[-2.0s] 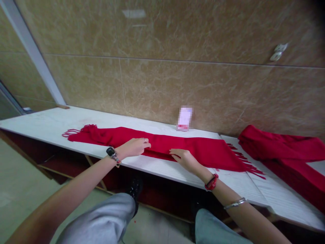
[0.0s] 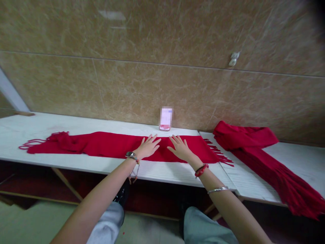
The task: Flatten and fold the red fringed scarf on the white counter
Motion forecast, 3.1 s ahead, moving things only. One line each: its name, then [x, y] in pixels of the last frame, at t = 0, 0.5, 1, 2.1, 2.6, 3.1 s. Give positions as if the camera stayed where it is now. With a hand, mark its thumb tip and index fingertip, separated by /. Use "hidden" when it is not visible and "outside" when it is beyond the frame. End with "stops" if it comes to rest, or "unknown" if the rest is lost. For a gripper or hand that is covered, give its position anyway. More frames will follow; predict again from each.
right hand: [168, 148]/[169, 139] [172, 146]/[174, 138] [188, 144]/[186, 142] [178, 142]/[178, 136] [191, 140]/[191, 136] [143, 146]/[144, 140]

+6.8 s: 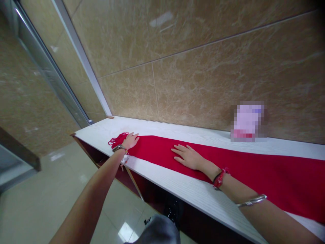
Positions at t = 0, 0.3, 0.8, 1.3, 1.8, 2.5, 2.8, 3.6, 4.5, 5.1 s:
red fringed scarf: [190, 158] [190, 157] [189, 157] [189, 157] [197, 158] [198, 158] [198, 156] [199, 158] [203, 158] [204, 159]
left hand: [138, 138]/[138, 134] [130, 136]/[127, 136] [139, 135]/[139, 130] [166, 148]/[169, 143] [190, 159]/[190, 150] [225, 177]/[224, 163] [229, 181]/[226, 165] [288, 205]/[295, 196] [324, 198]/[321, 202] outside
right hand: [174, 158]/[171, 150] [174, 158]/[169, 151] [173, 160]/[168, 153] [191, 165]/[188, 151] [217, 173]/[213, 159] [261, 185]/[247, 163] [257, 194]/[242, 174] outside outside outside

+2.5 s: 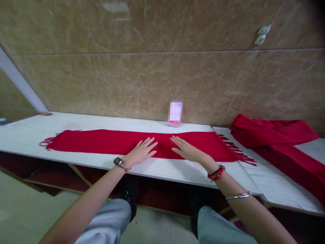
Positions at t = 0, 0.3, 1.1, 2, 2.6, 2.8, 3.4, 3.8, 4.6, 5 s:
left hand: [155, 152]/[157, 144] [159, 154]/[160, 145] [180, 157]/[185, 152] [192, 150]/[192, 152] [196, 156]/[196, 157] [197, 155]/[198, 157] [206, 160]/[207, 152] [205, 160]/[209, 150] [202, 151]/[192, 140] [193, 141]/[188, 135]
right hand: [171, 151]/[168, 140] [171, 157]/[167, 148] [209, 153]/[200, 147] [217, 153]/[212, 154] [222, 156]/[217, 159] [222, 156]/[219, 157] [222, 155]/[218, 157] [223, 159]/[219, 161] [214, 152]/[217, 143] [196, 140]/[194, 133]

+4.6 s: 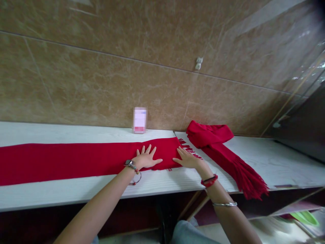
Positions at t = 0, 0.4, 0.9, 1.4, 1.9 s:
left hand: [163, 159]/[156, 147] [156, 149]/[152, 143] [155, 150]/[151, 143] [155, 150]/[151, 144] [127, 155]/[126, 148]
right hand: [174, 157]/[177, 148] [159, 147]/[158, 141] [165, 147]/[167, 139] [176, 152]/[180, 145] [150, 156]/[152, 147]

